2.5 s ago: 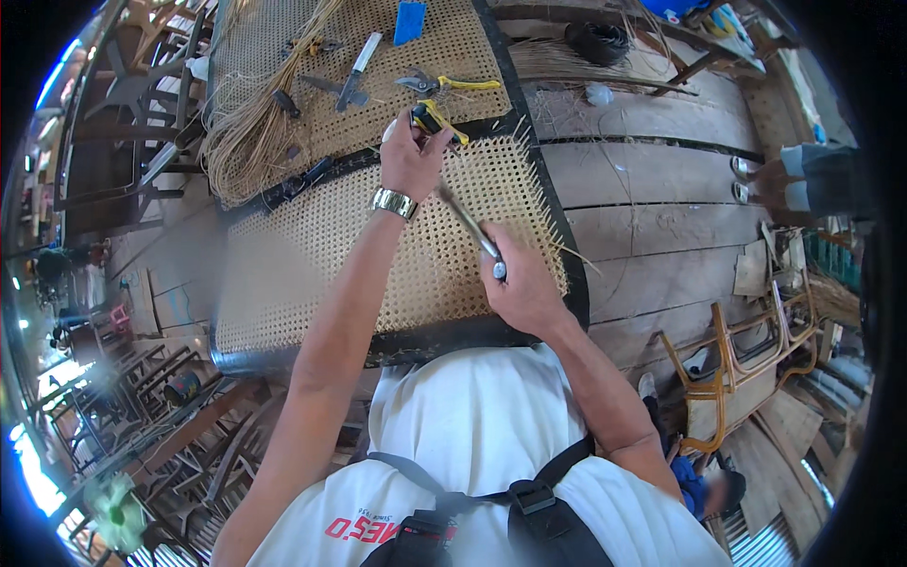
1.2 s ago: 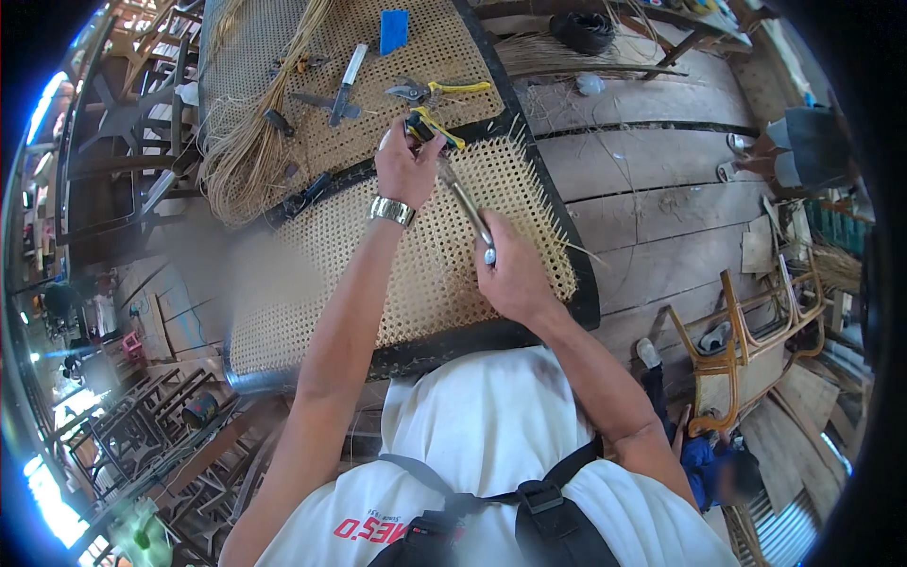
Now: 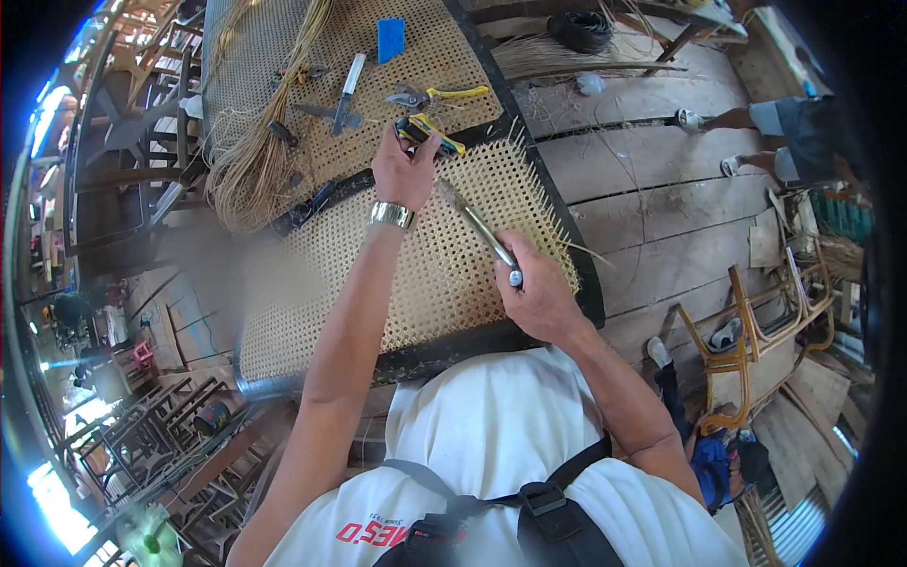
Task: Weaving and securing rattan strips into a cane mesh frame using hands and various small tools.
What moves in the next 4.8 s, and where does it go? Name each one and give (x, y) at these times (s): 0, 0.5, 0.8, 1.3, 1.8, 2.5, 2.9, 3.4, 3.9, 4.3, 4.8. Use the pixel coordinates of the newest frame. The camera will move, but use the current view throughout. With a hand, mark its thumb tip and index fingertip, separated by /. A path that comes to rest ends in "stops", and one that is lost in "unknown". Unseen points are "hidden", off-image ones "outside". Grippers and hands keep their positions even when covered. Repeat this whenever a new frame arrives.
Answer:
metal hammer: (478, 227) (472, 217) (467, 227) (469, 223) (475, 231) (525, 230) (529, 211) (490, 262) (528, 219) (538, 193) (542, 199)
black and yellow screwdriver: (412, 133) (424, 132) (435, 129) (436, 130) (443, 137) (437, 143) (442, 145) (453, 158) (446, 139) (444, 134) (428, 127)
left hand: (438, 137)/(417, 129) (449, 140)/(428, 131) (456, 136)/(432, 126) (457, 137)/(433, 126) (467, 147)/(438, 130) (458, 152)/(430, 137) (463, 156)/(438, 140) (471, 168)/(451, 153) (467, 149)/(441, 137) (467, 147)/(444, 129) (452, 137)/(427, 126)
right hand: (502, 266)/(502, 239) (494, 255)/(495, 228) (490, 258)/(490, 235) (488, 259)/(488, 237) (493, 270)/(492, 243) (539, 273)/(544, 244) (541, 252)/(545, 227) (517, 287)/(514, 264) (540, 266)/(540, 241) (555, 231)/(557, 210) (561, 235)/(563, 213)

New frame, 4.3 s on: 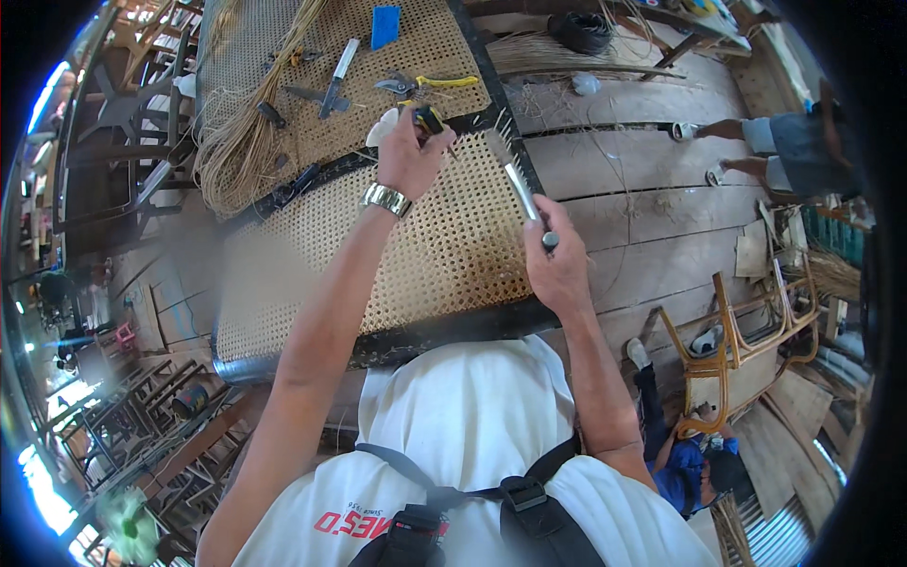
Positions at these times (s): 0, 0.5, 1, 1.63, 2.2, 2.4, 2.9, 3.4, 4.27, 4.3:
metal hammer: (519, 184) (522, 190) (458, 207) (446, 215) (412, 161) (339, 139) (334, 120) stops
black and yellow screwdriver: (428, 122) (413, 114) (424, 118) (428, 116) (329, 188) (298, 187) (296, 139) (305, 179) stops
small metal knife: hidden hidden hidden hidden hidden hidden hidden (386, 178) (434, 187) (435, 188)
short rattan strip: hidden hidden hidden hidden hidden hidden (370, 161) (396, 169) (441, 185) (443, 186)
left hand: (450, 135)/(428, 117) (436, 125)/(412, 113) (446, 126)/(420, 111) (448, 126)/(422, 115) (332, 172)/(320, 177) (301, 167)/(289, 184) (307, 153)/(311, 170) (381, 177)/(379, 186) (425, 192)/(411, 189) (427, 194)/(413, 191)
right hand: (533, 222)/(536, 201) (538, 226)/(542, 204) (483, 243)/(481, 220) (471, 248)/(470, 224) (459, 217)/(437, 184) (378, 145)/(356, 144) (400, 159)/(410, 152) (439, 173)/(446, 175) (448, 182)/(456, 185) (448, 183)/(455, 186)

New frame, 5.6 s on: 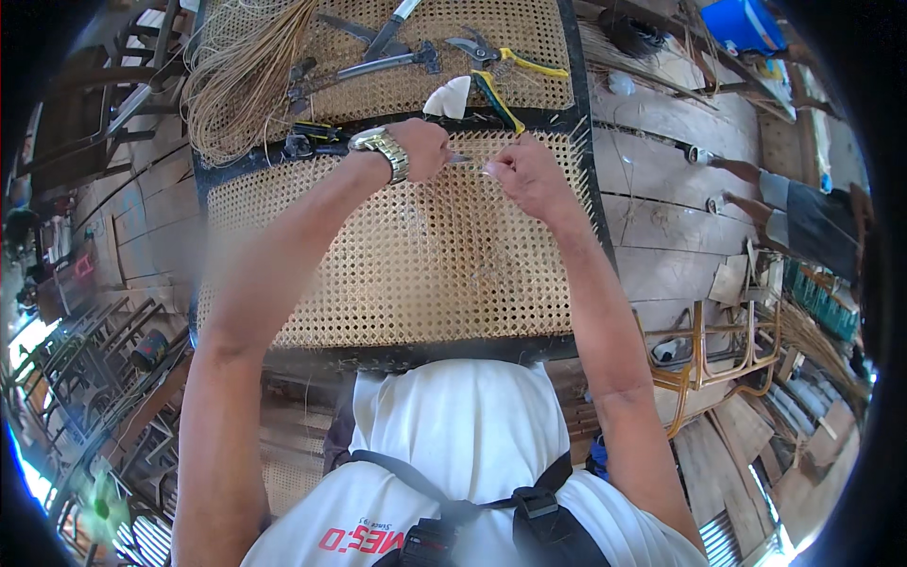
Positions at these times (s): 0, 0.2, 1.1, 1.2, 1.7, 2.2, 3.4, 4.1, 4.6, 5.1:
small metal knife: (456, 159) (459, 165) (462, 162) (416, 130) (450, 157) hidden (439, 146) (456, 151) (455, 148) (363, 101)
short rattan strip: (486, 172) (489, 174) (486, 169) (485, 167) (480, 156) hidden (468, 143) (462, 154) (465, 152) (455, 139)
left hand: (449, 156)/(432, 155) (452, 160)/(435, 158) (469, 163)/(430, 170) (424, 129)/(384, 128) (448, 151)/(428, 152) (445, 160)/(436, 155) (430, 139)/(417, 142) (444, 154)/(432, 152) (466, 156)/(435, 155) (364, 102)/(342, 111)
right hand: (493, 165)/(500, 167) (498, 171)/(508, 176) (483, 173)/(491, 170) (485, 181)/(492, 177) (485, 160)/(491, 163) (494, 161)/(498, 165) (477, 142)/(483, 145) (473, 155)/(477, 155) (471, 156)/(476, 158) (441, 153)/(449, 143)

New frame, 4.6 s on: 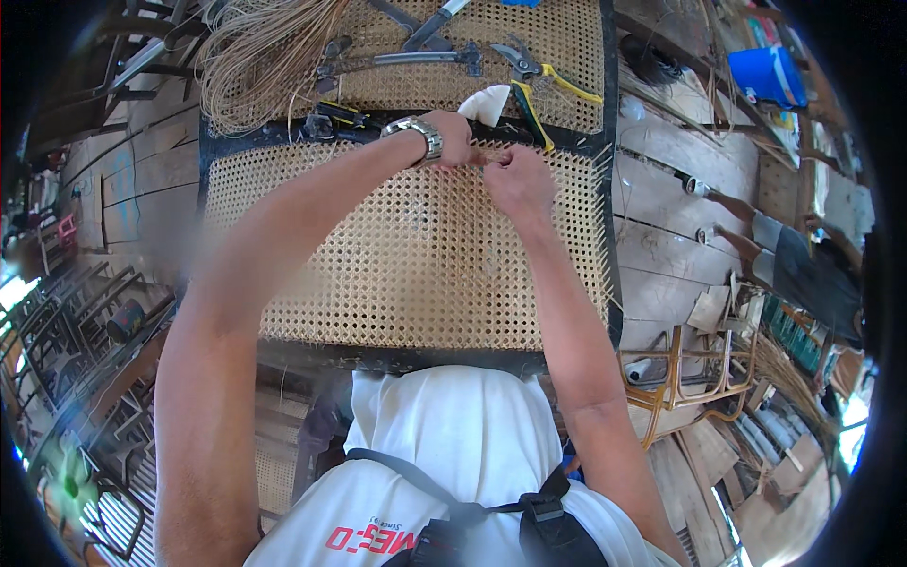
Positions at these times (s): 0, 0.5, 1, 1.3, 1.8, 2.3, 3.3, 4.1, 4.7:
small metal knife: (478, 153) (395, 91) (464, 81) (464, 105) (464, 150) (472, 151) hidden (463, 140) hidden
short rattan strip: (488, 159) (480, 144) (471, 130) (467, 121) (483, 157) (479, 154) (470, 120) (480, 145) (472, 143)
left hand: (489, 164)/(455, 157) (397, 92)/(370, 97) (477, 102)/(456, 95) (437, 106)/(413, 115) (453, 138)/(439, 131) (453, 148)/(445, 139) (441, 127)/(429, 123) (456, 137)/(444, 131) (467, 137)/(435, 143)
right hand: (493, 164)/(497, 166) (465, 157)/(473, 147) (469, 119)/(471, 124) (473, 131)/(477, 140) (492, 154)/(500, 159) (481, 154)/(493, 155) (475, 128)/(478, 131) (490, 151)/(492, 152) (475, 149)/(481, 152)

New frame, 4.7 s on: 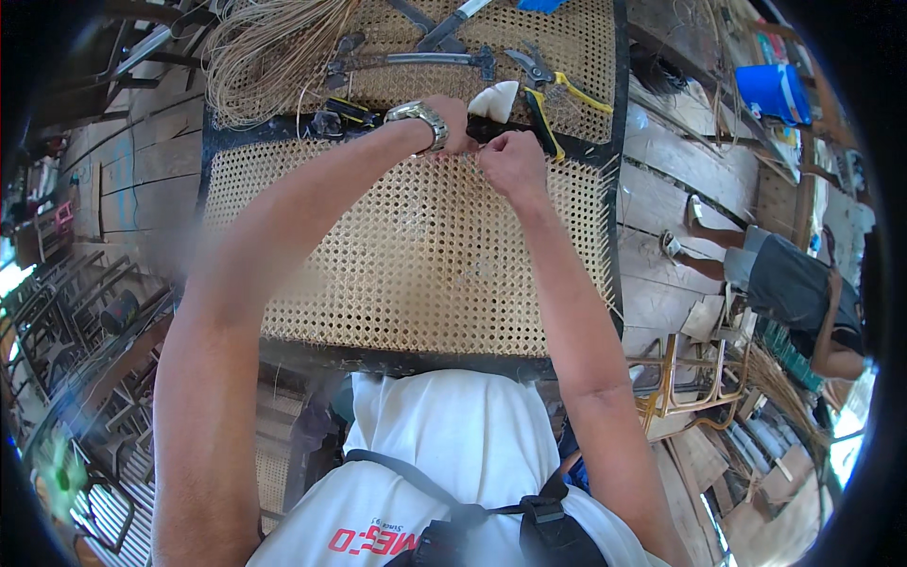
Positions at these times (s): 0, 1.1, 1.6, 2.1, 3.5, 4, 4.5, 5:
yellow and green pruning shears: (547, 81) (547, 81) (547, 81) (547, 81) (528, 70) (674, 252) (662, 330) (659, 323)
small metal knife: hidden (458, 113) (453, 105) (368, 158) hidden (635, 353) (622, 351) (618, 353)
left hand: (474, 142)/(442, 146) (456, 121)/(448, 118) (449, 118)/(443, 108) (404, 169)/(375, 162) (524, 406)/(518, 398) (642, 367)/(634, 347) (631, 350)/(629, 342) (631, 351)/(631, 345)
right hand: (482, 154)/(488, 157) (474, 141)/(505, 140) (545, 195)/(554, 188) (615, 271)/(619, 264) (520, 97)/(548, 54) (683, 276)/(661, 251) (676, 332)/(657, 334) (669, 321)/(658, 331)

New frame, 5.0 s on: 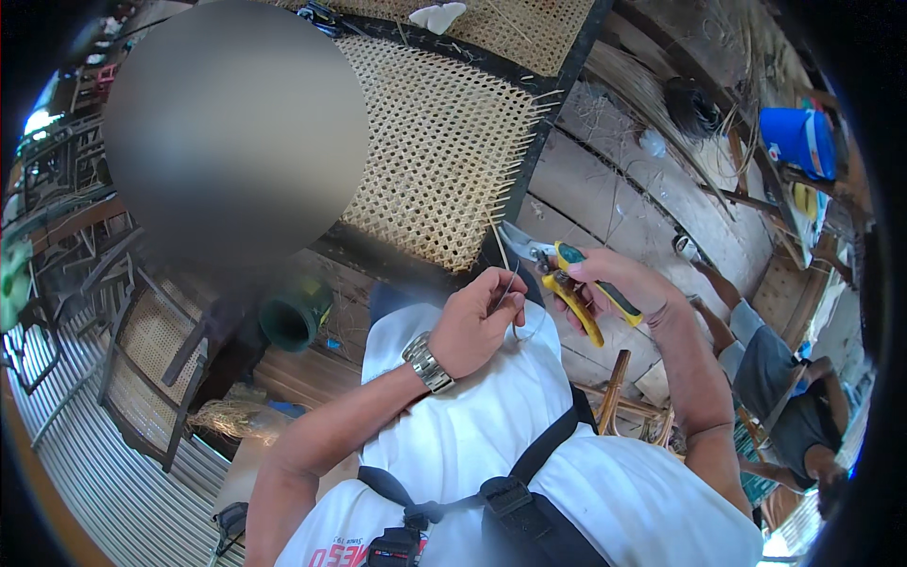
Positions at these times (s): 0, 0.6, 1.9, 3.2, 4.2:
yellow and green pruning shears: (554, 262) (546, 263) outside stops
small metal knife: (499, 296) (505, 294) hidden (499, 182) (513, 216)
long rattan strip: (505, 262) (507, 264) (432, 174) (512, 204) (545, 179)
left hand: (517, 299)/(521, 294) (519, 301)/(523, 295) (450, 185)/(444, 173) (502, 188)/(502, 187) (493, 219)/(494, 210)
right hand: (572, 267)/(559, 286) (563, 274)/(548, 280) (497, 260)/(490, 261) (511, 221)/(514, 209) (507, 228)/(508, 228)

